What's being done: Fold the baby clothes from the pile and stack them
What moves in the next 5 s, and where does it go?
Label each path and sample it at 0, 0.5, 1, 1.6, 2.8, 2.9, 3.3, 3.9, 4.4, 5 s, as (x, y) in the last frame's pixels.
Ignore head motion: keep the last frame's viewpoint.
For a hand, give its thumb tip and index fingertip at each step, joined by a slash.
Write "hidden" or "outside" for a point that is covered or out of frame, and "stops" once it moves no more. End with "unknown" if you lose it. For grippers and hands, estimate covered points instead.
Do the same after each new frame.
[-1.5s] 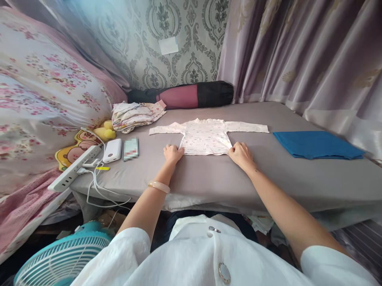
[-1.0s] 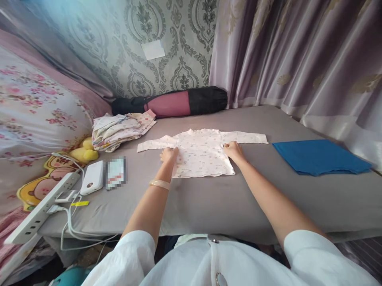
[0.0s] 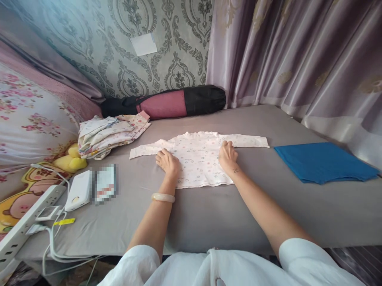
left hand: (171, 156)/(169, 152) (186, 160)/(180, 152) (202, 176)/(200, 163) (209, 172)/(201, 158) (199, 162)/(183, 153) (197, 161)/(182, 153) (196, 160)/(179, 152) (193, 160)/(179, 153) (207, 177)/(203, 164) (187, 162)/(182, 153)
right hand: (223, 149)/(222, 146) (210, 155)/(216, 146) (207, 169)/(206, 159) (217, 136)/(215, 135) (204, 131)/(202, 131) (193, 131)/(190, 132) (188, 133)/(186, 133) (194, 148)/(196, 140) (210, 178)/(208, 163) (247, 144)/(241, 143)

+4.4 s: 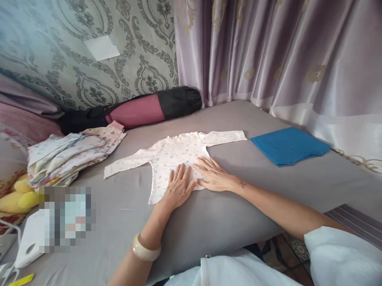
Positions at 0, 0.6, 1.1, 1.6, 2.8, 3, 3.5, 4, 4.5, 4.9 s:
pale pink patterned long-sleeve baby shirt: (180, 162) (180, 162) (183, 163) (184, 162) (188, 157) (187, 158) (185, 164) stops
left hand: (194, 181)/(188, 167) (172, 168)/(165, 160) (174, 164)/(173, 156) (199, 146)/(198, 140) (207, 146)/(200, 133) (196, 143)/(190, 132) (161, 147)/(162, 146) (165, 150)/(164, 145) (162, 153)/(164, 149) (162, 154)/(165, 152)
right hand: (197, 181)/(193, 165) (227, 139)/(222, 140) (238, 136)/(243, 133) (234, 136)/(236, 133) (216, 111)/(217, 112) (210, 114)/(210, 114) (179, 135)/(175, 137) (213, 118)/(206, 124) (175, 148)/(176, 141) (172, 150)/(174, 143)

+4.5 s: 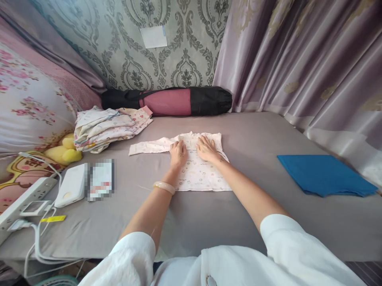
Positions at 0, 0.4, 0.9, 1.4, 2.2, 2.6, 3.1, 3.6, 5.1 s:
left hand: (183, 146)/(185, 142) (183, 147)/(186, 146) (183, 147)/(186, 146) (183, 147)/(185, 145) (184, 147)/(184, 141) (188, 147)/(187, 141) (191, 147)/(187, 142) (192, 148)/(188, 141) (143, 146)/(135, 148)
right hand: (197, 144)/(198, 138) (193, 146)/(196, 139) (220, 138)/(218, 136) (217, 135)/(218, 137) (224, 138)/(222, 136) (195, 145)/(193, 139) (200, 142)/(202, 135) (209, 141)/(213, 135) (181, 140)/(185, 135)

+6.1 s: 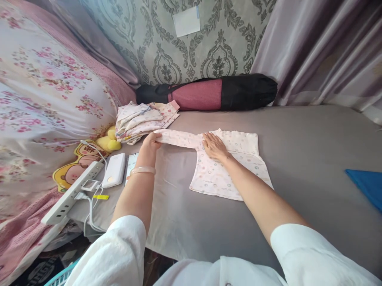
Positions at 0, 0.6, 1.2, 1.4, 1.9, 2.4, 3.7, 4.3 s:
right hand: (203, 141)/(204, 134) (200, 143)/(201, 135) (259, 136)/(238, 135) (252, 136)/(238, 134) (245, 144)/(244, 130) (248, 147)/(247, 132) (242, 146)/(248, 139) (241, 168)/(240, 156)

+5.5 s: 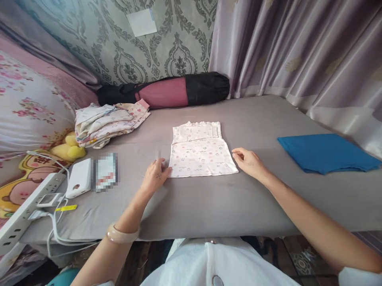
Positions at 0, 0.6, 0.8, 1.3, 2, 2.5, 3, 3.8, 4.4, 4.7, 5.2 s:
pale pink patterned long-sleeve baby shirt: (199, 150) (200, 150) (200, 151) (202, 161) (200, 148) (200, 143) stops
left hand: (170, 168)/(167, 161) (176, 169)/(175, 167) (174, 169)/(173, 168) (168, 182)/(168, 183) (168, 142)/(173, 143) (173, 131)/(177, 135) (178, 134)/(171, 132) (198, 142)/(197, 135) (189, 141)/(182, 135) (185, 142)/(179, 136) (190, 140)/(184, 134)
right hand: (233, 156)/(229, 154) (233, 165)/(231, 161) (236, 164)/(233, 164) (252, 175)/(246, 178) (241, 140)/(231, 136) (231, 129)/(223, 128) (228, 132)/(225, 130) (200, 143)/(198, 135) (210, 141)/(214, 133) (216, 140)/(221, 132) (210, 138)/(215, 131)

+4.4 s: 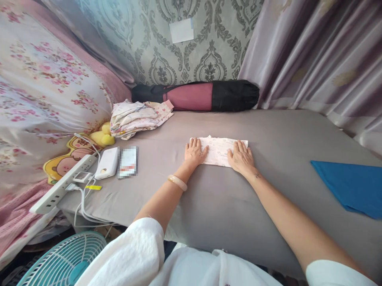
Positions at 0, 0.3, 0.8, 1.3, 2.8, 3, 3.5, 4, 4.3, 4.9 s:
left hand: (208, 147)/(201, 140) (203, 148)/(198, 140) (209, 147)/(203, 139) (208, 147)/(202, 139) (190, 150)/(190, 146) (189, 149)/(191, 147) (184, 149)/(188, 144) (183, 150)/(187, 143) (182, 148)/(186, 143) (186, 146)/(187, 142)
right hand: (230, 151)/(235, 143) (236, 151)/(242, 143) (230, 148)/(235, 141) (229, 148)/(234, 141) (207, 148)/(211, 140) (202, 146)/(206, 138) (201, 145)/(205, 138) (192, 147)/(195, 139) (191, 146)/(193, 138) (190, 146)/(191, 139)

